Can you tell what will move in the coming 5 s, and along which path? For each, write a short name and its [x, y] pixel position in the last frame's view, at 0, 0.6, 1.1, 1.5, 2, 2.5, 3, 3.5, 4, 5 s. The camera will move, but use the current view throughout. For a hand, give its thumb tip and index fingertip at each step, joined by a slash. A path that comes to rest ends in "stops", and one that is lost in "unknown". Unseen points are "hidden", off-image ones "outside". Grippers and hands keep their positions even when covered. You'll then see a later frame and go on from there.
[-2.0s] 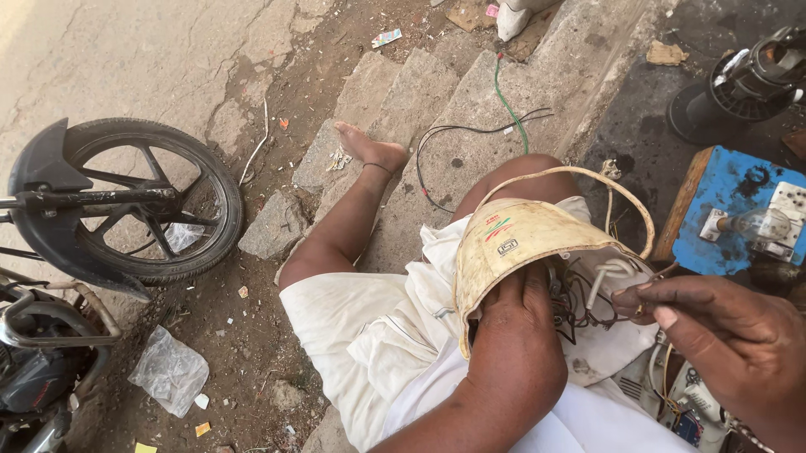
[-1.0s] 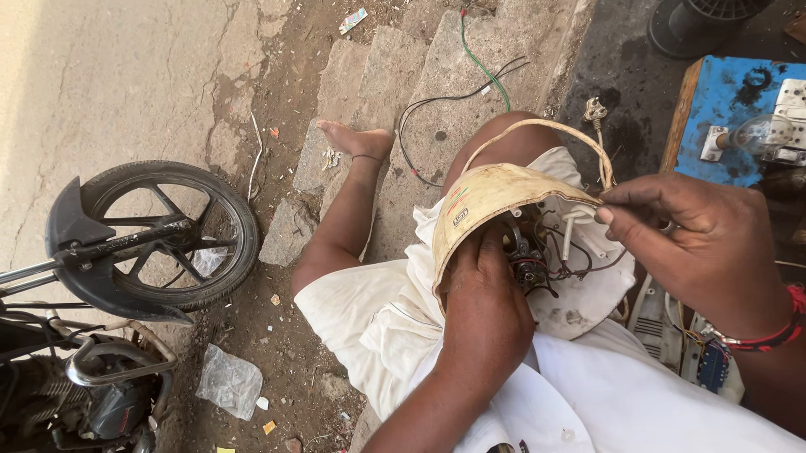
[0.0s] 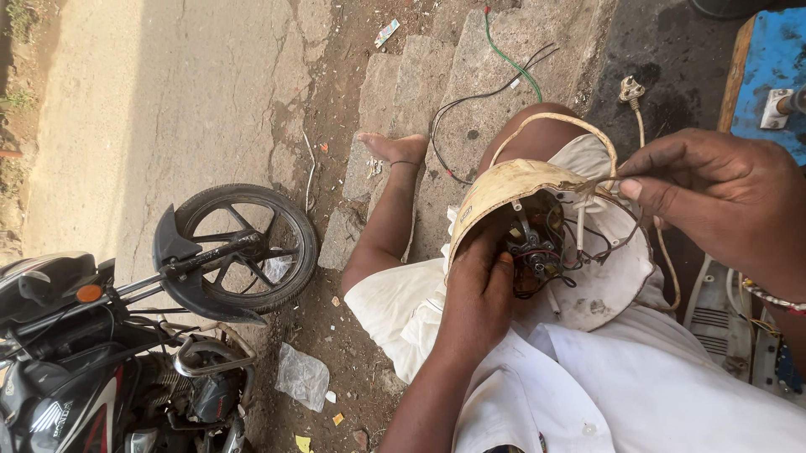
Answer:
cream mixer grinder housing with motor: [548, 239] [542, 238] [541, 235] [538, 235] [531, 234] [532, 236] [535, 237] [534, 235] [533, 237] [527, 242]
short brown wire with plug: [604, 184] [628, 183] [609, 199] [595, 232] [661, 220] [691, 245] [697, 242] [687, 223] [689, 220] [688, 276]
left hand: [503, 256]/[505, 219] [497, 259]/[501, 218] [498, 256]/[500, 217] [497, 258]/[496, 215] [495, 257]/[492, 211] [493, 258]/[490, 214] stops
right hand: [631, 185]/[625, 175] [655, 177]/[644, 167] [629, 196]/[625, 183] [607, 222]/[594, 207] [703, 248]/[686, 248] [745, 292]/[737, 276] [753, 286]/[749, 269] [729, 273]/[709, 258] [736, 264]/[708, 253] [741, 350]/[697, 337]

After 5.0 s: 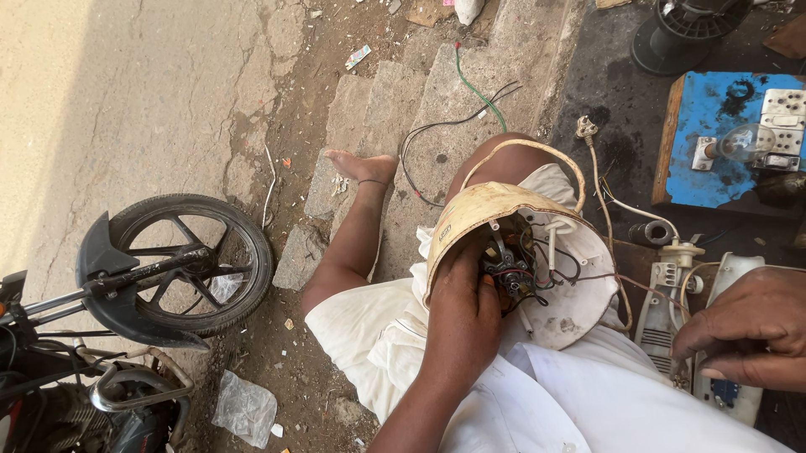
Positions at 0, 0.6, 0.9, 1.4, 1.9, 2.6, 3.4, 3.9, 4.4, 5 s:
cream mixer grinder housing with motor: [520, 262] [519, 264] [519, 267] [518, 270] [527, 270] [522, 249] [513, 194] [513, 195] [532, 236] [532, 254]
short brown wire with plug: [665, 299] [665, 272] [669, 338] [654, 341] [652, 334] [644, 270] [604, 183] [607, 177] [649, 244] [651, 280]
left hand: [483, 282]/[480, 235] [480, 282]/[479, 235] [479, 286]/[482, 238] [481, 282]/[488, 238] [487, 277]/[493, 245] [474, 230]/[483, 213] [463, 170]/[470, 171] [465, 173]/[476, 171] [491, 213]/[489, 209] [496, 233]/[501, 225]
right hand: [718, 373]/[675, 360] [688, 306]/[676, 300] [648, 309]/[622, 282] [620, 298]/[586, 276] [603, 286]/[576, 263] [577, 229]/[554, 216] [566, 157]/[545, 150] [569, 154]/[543, 147] [595, 208]/[567, 196] [609, 254]/[582, 231]

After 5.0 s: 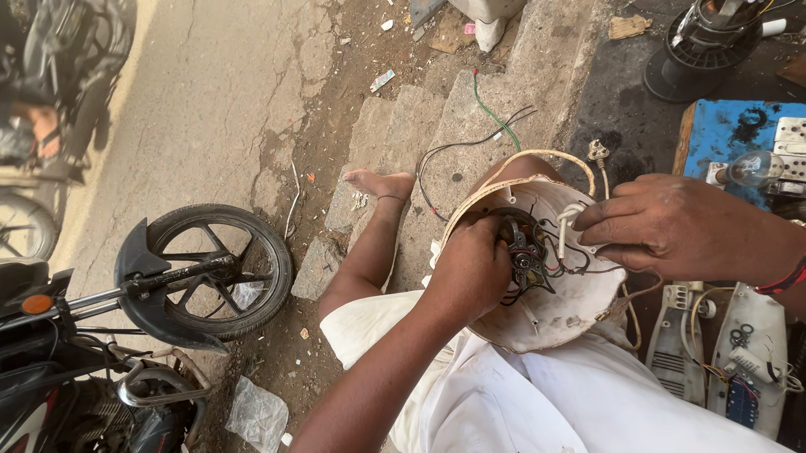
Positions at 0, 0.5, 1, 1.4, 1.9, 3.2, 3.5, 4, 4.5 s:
cream mixer grinder housing with motor: [534, 262] [537, 257] [535, 250] [530, 250] [531, 250] [530, 250] [523, 251] [522, 255] [515, 256]
short brown wire with plug: [647, 289] [635, 331] [613, 341] [606, 339] [602, 341] [603, 340] [603, 331] [592, 324] [533, 350]
left hand: [500, 241]/[506, 234] [505, 237]/[508, 231] [499, 233]/[505, 225] [498, 233]/[504, 223] [497, 231]/[502, 226] [494, 232]/[500, 221] [490, 236]/[498, 223] [487, 242]/[500, 226] [483, 243]/[492, 232]
right hand: [608, 264]/[582, 242] [631, 302]/[612, 279] [622, 290]/[612, 278] [611, 282]/[606, 276] [609, 281]/[604, 281] [596, 271]/[560, 245] [597, 273]/[561, 253] [584, 261]/[549, 248] [571, 258]/[558, 257]

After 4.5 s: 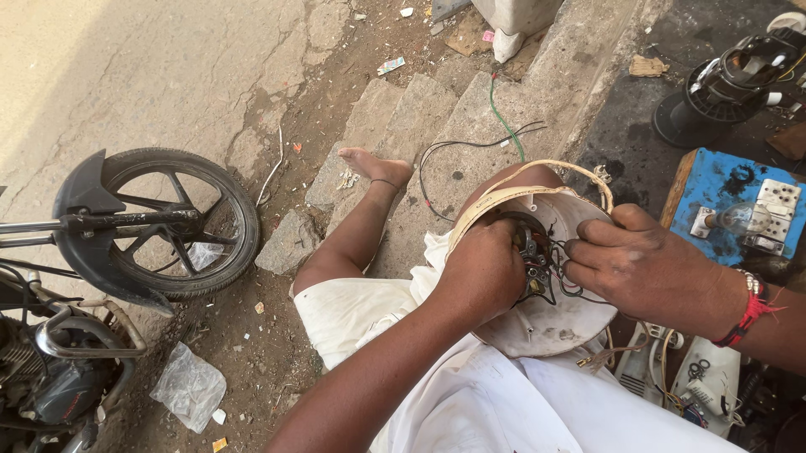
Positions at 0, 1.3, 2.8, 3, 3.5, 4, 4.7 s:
cream mixer grinder housing with motor: [536, 269] [530, 267] [532, 267] [529, 266] [520, 258] stops
left hand: [506, 250]/[514, 240] [505, 250]/[511, 245] [500, 268]/[510, 236] [499, 270]/[511, 238] [488, 262]/[499, 229] stops
right hand: [595, 281]/[581, 277] [570, 281]/[560, 265] [545, 255]/[538, 235] [541, 257]/[536, 238] [520, 250]/[516, 230] [533, 254]/[518, 241] [526, 255]/[515, 234]

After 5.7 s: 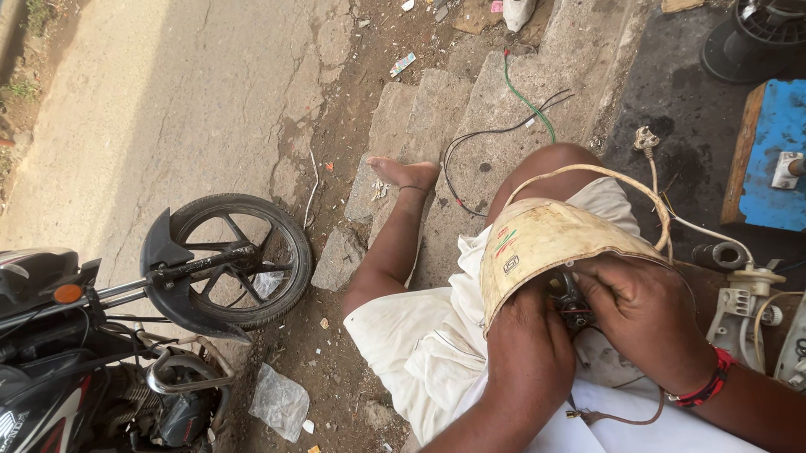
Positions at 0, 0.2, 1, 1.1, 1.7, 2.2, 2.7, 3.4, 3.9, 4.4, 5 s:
cream mixer grinder housing with motor: [577, 274] [579, 265] [578, 256] [578, 255] [572, 252] [572, 255] [580, 257] [576, 256] [573, 259] [581, 266] [576, 270]
left hand: [548, 307]/[550, 269] [545, 310]/[547, 278] [533, 294]/[532, 264] [540, 300]/[538, 262] [541, 306]/[536, 250] [543, 308]/[542, 260] [544, 316]/[546, 266] [545, 311]/[549, 268] [557, 296]/[551, 259] [573, 299]/[569, 279] [575, 302]/[574, 291]
right hand: [582, 280]/[576, 263] [574, 276]/[572, 267] [566, 282]/[580, 289] [567, 281]/[577, 286] [565, 274]/[568, 262] [568, 277]/[570, 260] [567, 278]/[568, 259] [567, 278]/[563, 255] [586, 280]/[586, 276] [600, 292]/[589, 283] [592, 313]/[588, 282]

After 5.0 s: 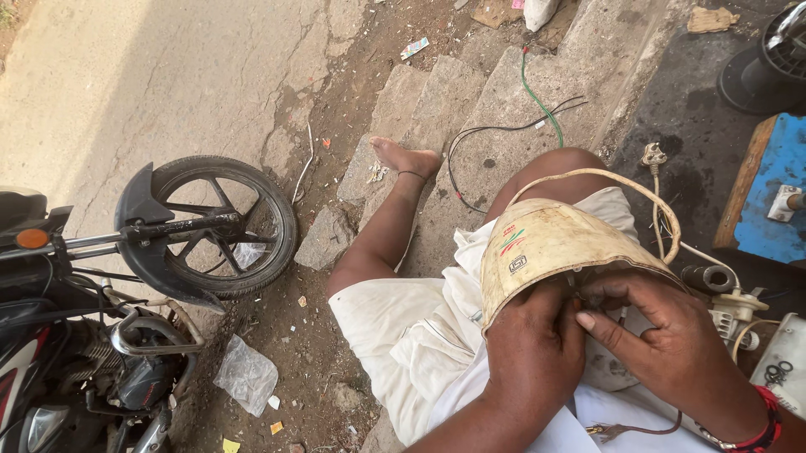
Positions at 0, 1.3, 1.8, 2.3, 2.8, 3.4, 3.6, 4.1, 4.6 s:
cream mixer grinder housing with motor: [577, 274] [580, 276] [581, 276] [583, 279] [589, 280] [589, 282] [585, 281] [591, 282] [594, 282]
left hand: [573, 306]/[573, 294] [580, 312]/[587, 305] [584, 312]/[586, 305] [587, 317]/[592, 315] [592, 319]/[594, 314] [593, 319]/[599, 315] [592, 318]/[597, 313] [600, 324]/[606, 322] [600, 326]/[609, 325]
right hand: [586, 318]/[585, 288] [610, 310]/[599, 306] [611, 309]/[599, 305] [612, 319]/[602, 311] [614, 319]/[610, 313] [615, 318]/[609, 309] [612, 316]/[608, 307] [623, 323]/[614, 316] [626, 325]/[619, 324]

